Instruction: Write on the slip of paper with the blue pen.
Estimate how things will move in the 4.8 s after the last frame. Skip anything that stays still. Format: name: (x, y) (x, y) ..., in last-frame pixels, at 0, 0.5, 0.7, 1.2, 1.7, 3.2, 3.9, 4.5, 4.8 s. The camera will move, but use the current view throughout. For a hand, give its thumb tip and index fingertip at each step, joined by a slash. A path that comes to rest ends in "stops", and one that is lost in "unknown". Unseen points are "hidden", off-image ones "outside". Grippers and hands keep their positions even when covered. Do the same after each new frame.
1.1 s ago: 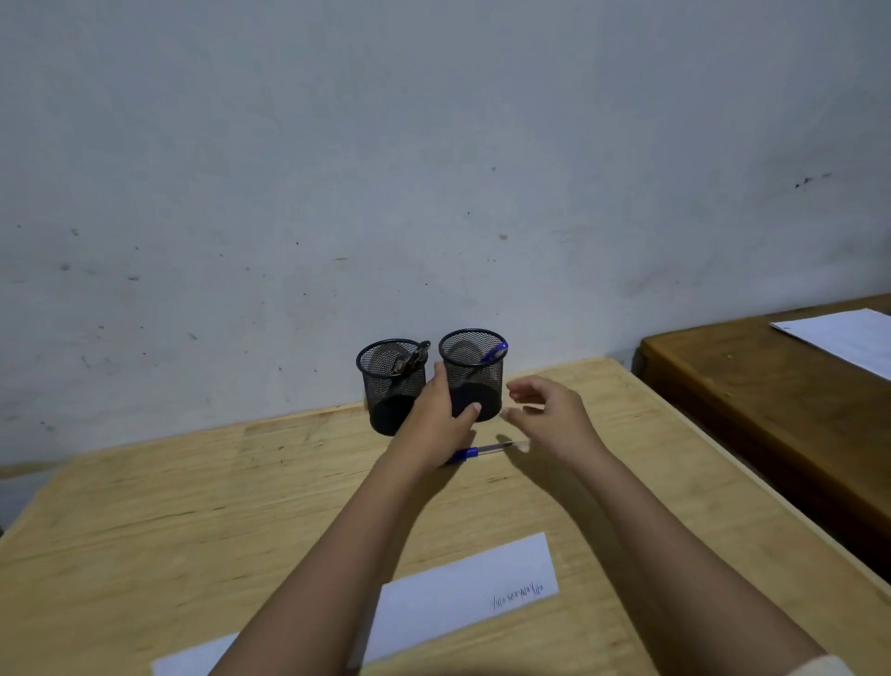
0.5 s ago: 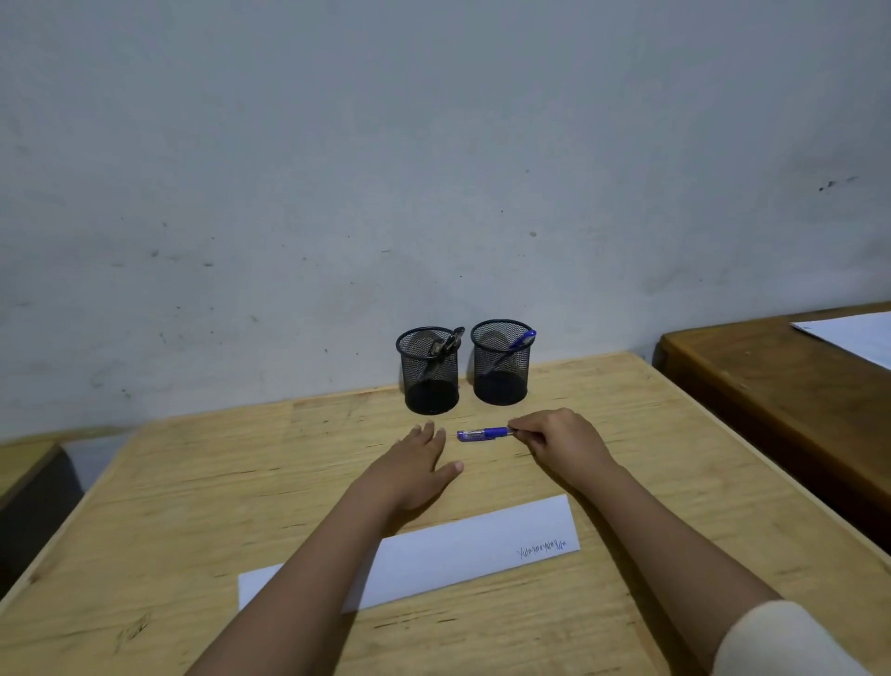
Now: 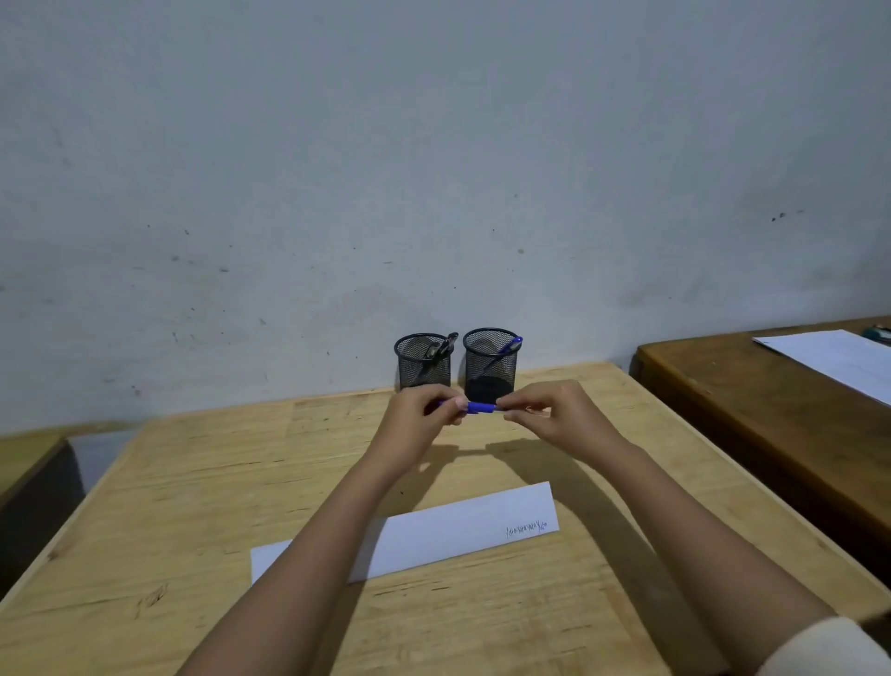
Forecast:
blue pen with clear barrel: (507, 407) (517, 395) (604, 377) (579, 427) (605, 440) (592, 468) stops
clear pen cap with blue clip: (465, 406) (462, 404) (385, 420) (431, 468) (425, 476) stops
left hand: (461, 401)/(469, 406) (461, 397)/(471, 401) (379, 403)/(390, 415) (427, 470)/(430, 473) (519, 474)/(525, 461) (537, 550)/(537, 498) stops
right hand: (506, 415)/(497, 404) (500, 398)/(500, 390) (585, 371)/(588, 367) (552, 419)/(560, 420) (555, 428)/(568, 430) (541, 496)/(569, 493) (546, 498)/(573, 495) stops

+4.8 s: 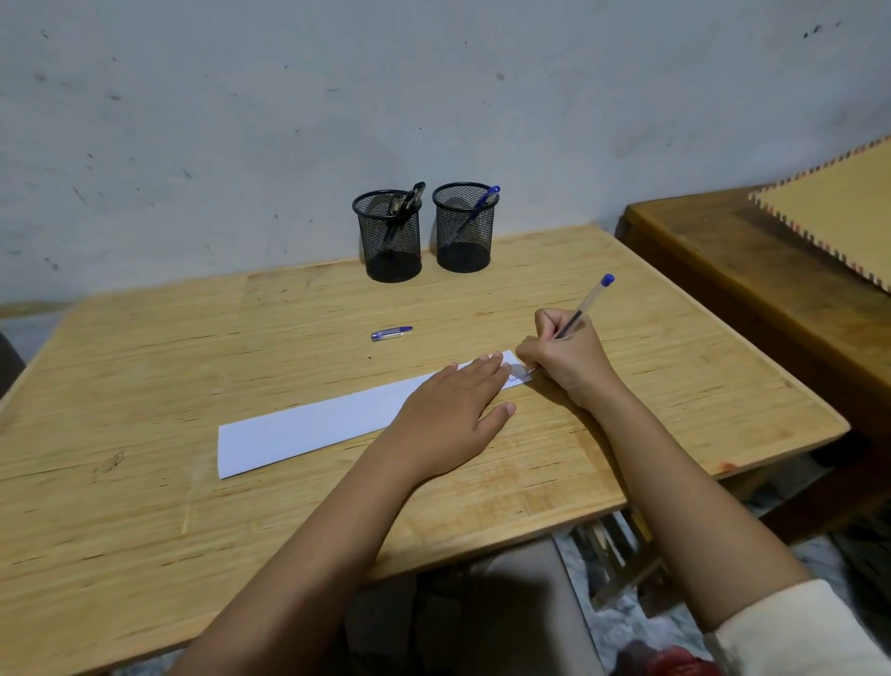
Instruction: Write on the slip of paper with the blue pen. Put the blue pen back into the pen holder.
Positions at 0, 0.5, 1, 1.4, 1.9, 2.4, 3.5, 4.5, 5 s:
blue pen with clear barrel: (571, 322) (595, 338) (565, 241) (544, 251) (510, 232) (498, 239) (455, 255) (530, 159) (489, 199)
clear pen cap with blue clip: (391, 333) (391, 333) (397, 334) (400, 335) (406, 259) (420, 264) (407, 228) (570, 127) (520, 175)
left hand: (508, 401)/(512, 357) (516, 408)/(515, 360) (402, 291)/(399, 269) (399, 334)/(394, 341) (411, 272)/(407, 270) (432, 277)/(426, 262) (396, 217)/(391, 201) (481, 204)/(431, 182) (475, 200)/(430, 182)
right hand: (523, 355)/(553, 347) (530, 335)/(551, 328) (515, 243)/(515, 234) (497, 254)/(498, 250) (460, 245)/(464, 237) (447, 252)/(456, 241) (475, 283)/(480, 267) (513, 163)/(507, 169) (485, 190)/(485, 185)

